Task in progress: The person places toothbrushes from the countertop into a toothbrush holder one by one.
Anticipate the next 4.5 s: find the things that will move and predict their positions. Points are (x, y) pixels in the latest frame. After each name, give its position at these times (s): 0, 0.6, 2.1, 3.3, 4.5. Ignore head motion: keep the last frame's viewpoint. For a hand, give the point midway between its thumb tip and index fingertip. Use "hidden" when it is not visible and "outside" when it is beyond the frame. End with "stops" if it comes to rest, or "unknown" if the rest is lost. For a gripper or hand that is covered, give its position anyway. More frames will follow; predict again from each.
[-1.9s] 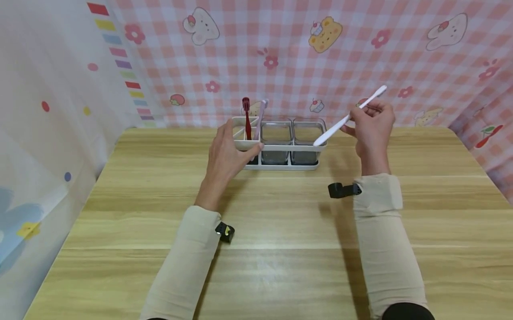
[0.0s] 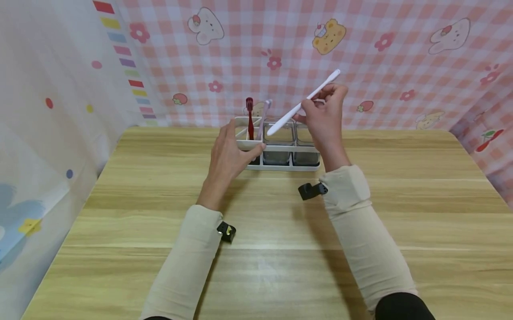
white toothbrush: (304, 103) (291, 106) (274, 110) (266, 117) (262, 122)
right hand: (310, 98) (295, 100) (274, 106) (268, 111) (264, 114)

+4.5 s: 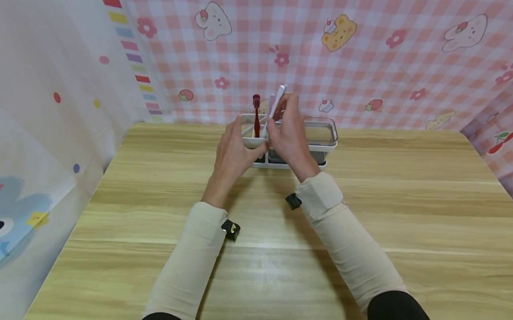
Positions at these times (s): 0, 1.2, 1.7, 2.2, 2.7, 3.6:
right hand: (271, 112) (268, 117) (268, 118) (267, 119) (267, 121) (266, 124)

